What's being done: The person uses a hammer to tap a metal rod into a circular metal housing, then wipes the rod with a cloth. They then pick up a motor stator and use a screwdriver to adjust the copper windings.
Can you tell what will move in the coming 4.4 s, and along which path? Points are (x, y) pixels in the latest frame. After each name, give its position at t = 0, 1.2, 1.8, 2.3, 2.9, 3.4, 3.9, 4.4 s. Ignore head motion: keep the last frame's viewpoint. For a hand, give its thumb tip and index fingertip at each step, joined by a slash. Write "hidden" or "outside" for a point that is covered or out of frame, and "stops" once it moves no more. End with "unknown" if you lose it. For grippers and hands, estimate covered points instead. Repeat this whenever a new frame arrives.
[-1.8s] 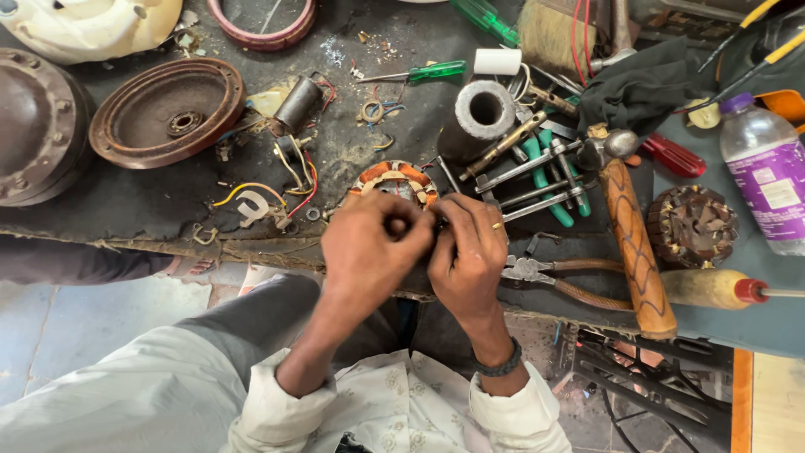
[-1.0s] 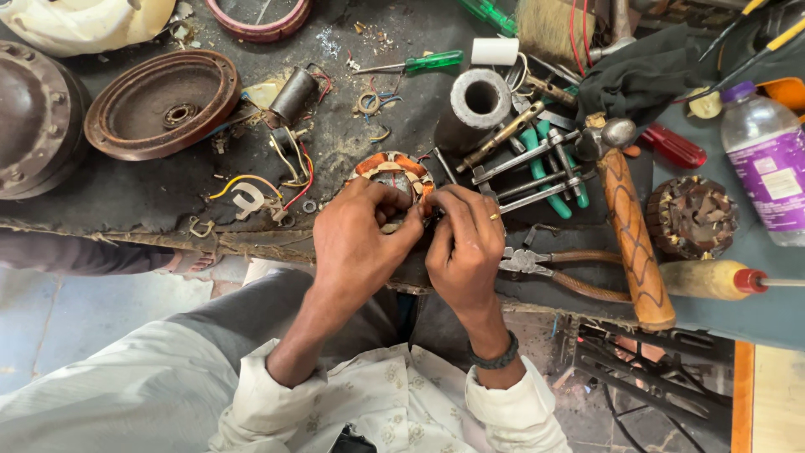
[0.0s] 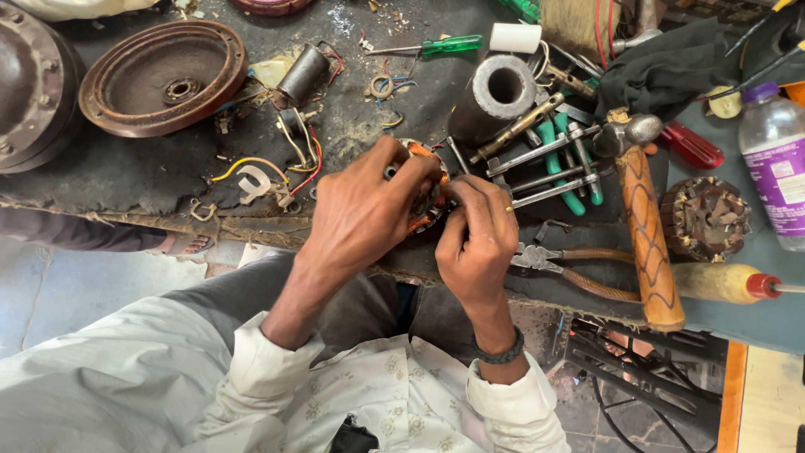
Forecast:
left hand: (419, 186)/(426, 166) (430, 169)/(430, 153) (388, 121)/(399, 116) (405, 130)/(396, 125) (405, 131)/(403, 108) (400, 137)/(403, 109) (405, 139)/(405, 109) (306, 130)/(298, 104)
right hand: (462, 203)/(453, 183) (460, 203)/(453, 170) (459, 203)/(449, 178) (463, 209)/(454, 193) (471, 212)/(461, 201) (484, 210)/(477, 195) (459, 224)/(450, 195) (458, 225)/(446, 193)

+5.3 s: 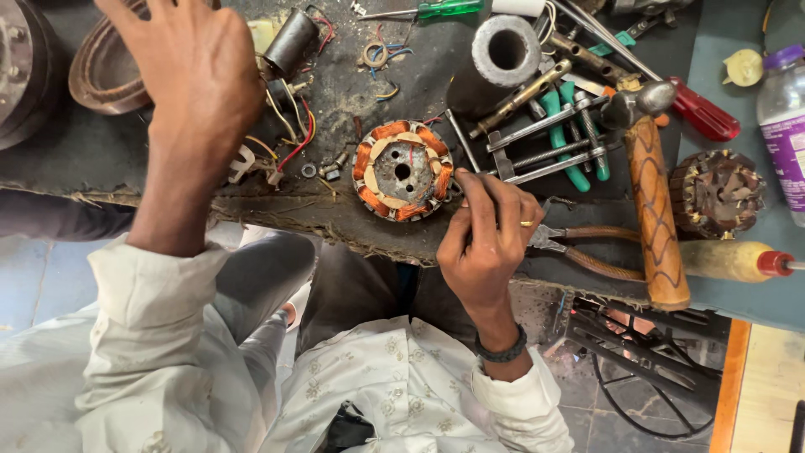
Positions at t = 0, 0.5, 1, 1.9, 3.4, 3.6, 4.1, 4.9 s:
motor stator with copper windings: (402, 170) (402, 170) (402, 170) (402, 170) (417, 171) (416, 171) (416, 174) (421, 169)
blue metal flat-tipped tool: hidden hidden (220, 58) (377, 64) (534, 184) (526, 200) (529, 193) (503, 228)
round brown metal housing with bearing: (153, 53) (161, 63) (158, 58) (192, 98) stops
left hand: (219, 69)/(213, 49) (225, 65)/(214, 36) (151, 24)/(156, 40) (273, 78)/(286, 93) (465, 212)/(460, 171) (461, 210)/(462, 176) (463, 210)/(466, 163) (456, 214)/(466, 179)
right hand: (469, 202)/(465, 173) (465, 195)/(462, 174) (458, 196)/(462, 174) (523, 185)/(555, 130) (649, 152)/(548, 201) (632, 171)/(541, 211) (643, 166)/(545, 208) (597, 203)/(517, 242)

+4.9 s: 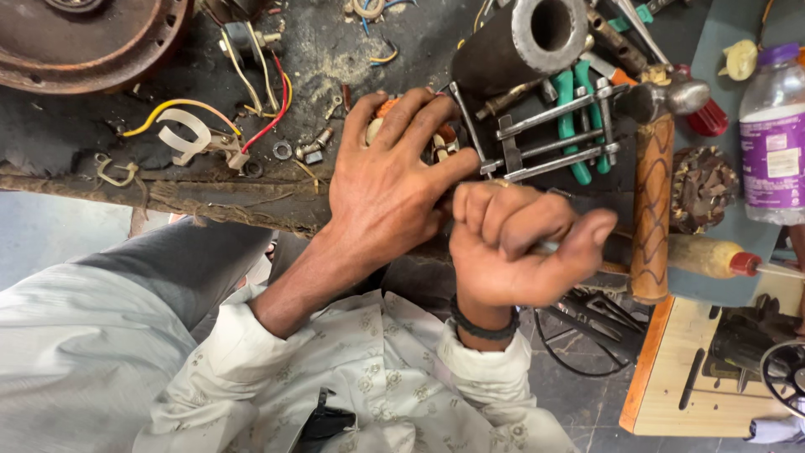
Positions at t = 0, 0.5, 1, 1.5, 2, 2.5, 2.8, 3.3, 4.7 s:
motor stator with copper windings: (409, 145) (405, 147) (410, 146) (412, 145) (409, 150) (407, 153) stops
blue metal flat-tipped tool: (516, 229) (527, 202) (542, 210) (534, 199) (531, 197) (525, 230) (626, 261) (597, 248) (604, 221)
left hand: (446, 199)/(464, 162) (455, 200)/(463, 161) (463, 200)/(463, 166) (455, 199)/(463, 163) (455, 196)/(469, 150) (457, 206)/(471, 153) (466, 210)/(463, 144) (475, 202)/(442, 137) (474, 201)/(449, 172)
right hand: (628, 212)/(526, 243) (643, 191)/(542, 223) (647, 198)/(559, 223) (634, 191)/(542, 223) (619, 176)/(536, 211) (637, 245)/(552, 262) (736, 315)/(640, 290) (681, 283)/(617, 257) (579, 212)/(588, 210)

